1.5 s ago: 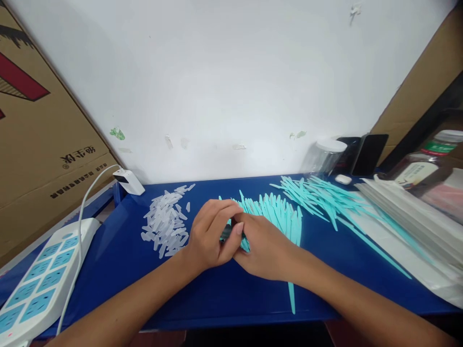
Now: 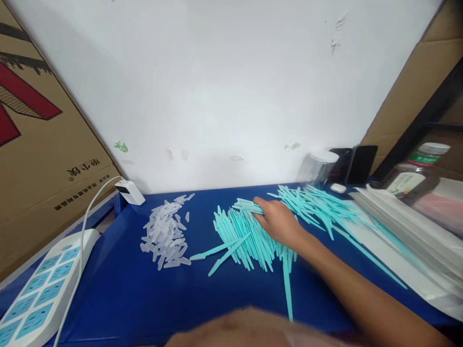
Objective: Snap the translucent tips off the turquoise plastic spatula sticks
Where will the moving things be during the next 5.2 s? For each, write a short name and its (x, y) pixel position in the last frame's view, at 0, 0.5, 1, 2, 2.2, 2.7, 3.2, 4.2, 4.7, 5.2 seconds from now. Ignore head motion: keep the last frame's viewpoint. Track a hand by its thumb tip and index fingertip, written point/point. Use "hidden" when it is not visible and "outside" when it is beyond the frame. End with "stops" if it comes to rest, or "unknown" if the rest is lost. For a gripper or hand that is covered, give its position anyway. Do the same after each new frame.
small bunch of turquoise sticks: (252, 207) (250, 207) (276, 186) hidden hidden hidden hidden hidden hidden hidden
pair of turquoise sticks: (223, 250) (223, 250) (223, 250) (223, 250) (226, 248) (225, 252) (234, 216) (245, 202) stops
translucent plastic tip: hidden hidden hidden hidden hidden hidden hidden (220, 261) (224, 261) (217, 211)
right hand: (256, 213)/(257, 214) (253, 212)/(253, 212) (272, 190)/(277, 191) (258, 206)/(261, 208) (240, 226)/(244, 230) (232, 256)/(236, 249) (245, 217)/(251, 222) (252, 200)/(258, 204) stops

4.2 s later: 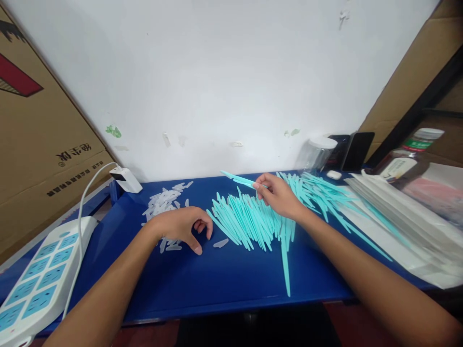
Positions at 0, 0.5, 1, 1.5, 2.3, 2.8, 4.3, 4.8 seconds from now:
translucent plastic tip: (221, 243) (224, 243) (217, 196) (221, 199) (225, 195) (230, 198) hidden hidden
left hand: (204, 256)/(209, 242) (225, 253)/(217, 246) (222, 200)/(224, 190) (222, 194)/(219, 196) (225, 197)/(223, 194) (228, 202)/(227, 198) (225, 200)/(227, 189) (234, 212)/(237, 212)
right hand: (252, 184)/(258, 189) (254, 183)/(258, 189) (252, 184)/(257, 190) (252, 186)/(256, 191) (253, 187)/(257, 190) (251, 189)/(254, 191) (250, 195)/(255, 202) (305, 180)/(312, 183)

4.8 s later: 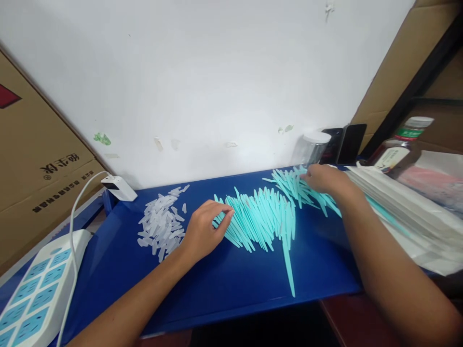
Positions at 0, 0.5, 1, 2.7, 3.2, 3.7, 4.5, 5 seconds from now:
large bunch of turquoise sticks: hidden hidden (284, 216) (269, 206) (268, 193) (204, 206) (216, 219) (253, 184)
left hand: (232, 214)/(235, 214) (232, 214)/(235, 214) (218, 204)/(218, 207) (204, 195)/(201, 199) (206, 196)/(204, 203) (234, 222)/(237, 210) (193, 193)/(203, 175) (188, 207)/(187, 202)
right hand: (301, 175)/(309, 178) (295, 168)/(304, 172) (271, 179)/(295, 194) (267, 215)/(276, 223) (272, 206)/(276, 208) (202, 231)/(199, 223) (198, 227)/(203, 229) (243, 187)/(253, 187)

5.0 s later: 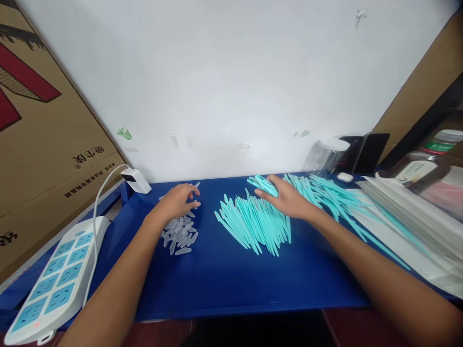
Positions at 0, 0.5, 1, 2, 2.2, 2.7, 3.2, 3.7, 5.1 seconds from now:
large bunch of turquoise sticks: (265, 187) (260, 192) (261, 194) (264, 188) (263, 188) (262, 189) (262, 188) (259, 195) (259, 194)
translucent plastic tip: hidden hidden hidden hidden hidden (207, 200) (214, 198) (229, 197) hidden
left hand: (199, 203)/(198, 198) (206, 205)/(205, 203) (212, 199)/(212, 198) (218, 196)/(218, 197) (215, 196)/(215, 190) (211, 192)/(209, 189) (216, 197)/(212, 200) (229, 196)/(228, 195) (213, 209)/(208, 209)
right hand: (256, 189)/(264, 189) (254, 198)/(261, 199) (252, 202)/(255, 199) (258, 192)/(259, 194) (257, 193)/(259, 196) (255, 194)/(256, 193) (255, 194)/(255, 193) (253, 204)/(255, 203) (253, 201)/(255, 199)

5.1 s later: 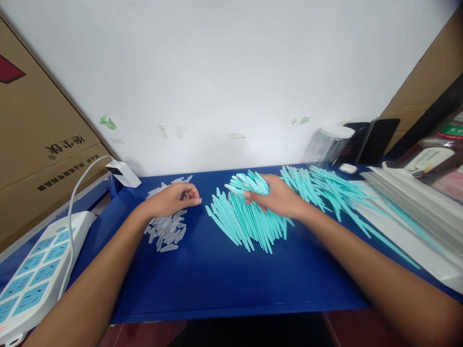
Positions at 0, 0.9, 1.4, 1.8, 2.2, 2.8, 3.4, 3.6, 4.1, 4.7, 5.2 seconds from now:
large bunch of turquoise sticks: (252, 186) (249, 189) (251, 187) (250, 188) (251, 188) (251, 188) (248, 194) (247, 194) (250, 190) stops
translucent plastic tip: (198, 200) (220, 192) (219, 186) (222, 189) (222, 190) (222, 189) (227, 201) (227, 202) hidden hidden hidden
translucent plastic tip: hidden hidden hidden hidden hidden hidden hidden hidden hidden (208, 190) (223, 193)
left hand: (203, 202)/(198, 203) (221, 191)/(217, 190) (219, 189)/(215, 187) (220, 192)/(220, 187) (220, 193)/(220, 189) (219, 192)/(219, 189) (226, 202)/(224, 200) (226, 204)/(223, 203) (184, 214)/(181, 208) (212, 193)/(208, 194) (222, 196)/(223, 195)
right hand: (245, 194)/(248, 192) (238, 196)/(245, 198) (241, 192)/(246, 193) (241, 194)/(245, 195) (243, 194)/(247, 195) (241, 194)/(246, 196) (238, 202)/(245, 203) (237, 202)/(244, 203) (244, 197)/(251, 192) (244, 195)/(249, 201) (242, 197)/(246, 203)

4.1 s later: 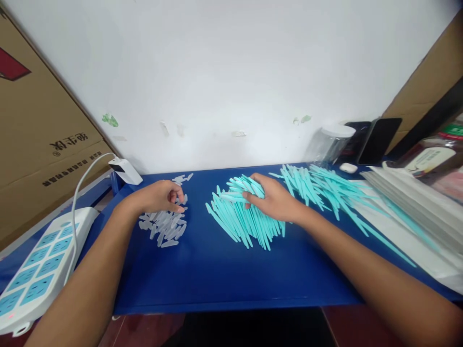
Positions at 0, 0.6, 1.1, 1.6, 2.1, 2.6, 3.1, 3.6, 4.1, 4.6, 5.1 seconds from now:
large bunch of turquoise sticks: (249, 188) (250, 186) (247, 187) (242, 196) (249, 186) (249, 185) (248, 185) (245, 191) stops
translucent plastic tip: hidden (207, 187) (222, 191) (229, 204) hidden hidden hidden hidden hidden hidden hidden
translucent plastic tip: hidden hidden hidden hidden hidden (192, 231) (197, 227) (212, 188) (215, 186) (215, 187) (219, 188)
left hand: (184, 211)/(180, 205) (211, 190)/(207, 191) (221, 194)/(222, 193) (227, 205)/(227, 206) (189, 216)/(189, 209) (199, 225)/(195, 223) (203, 233)/(196, 226) (215, 184)/(213, 182) (215, 183)/(214, 178) (215, 182)/(213, 181) (218, 185)/(214, 185)
right hand: (243, 195)/(250, 190) (242, 193)/(247, 198) (241, 195)/(245, 200) (235, 204)/(237, 195) (242, 193)/(247, 188) (242, 189)/(245, 186) (243, 190)/(245, 186) (237, 196)/(243, 199) stops

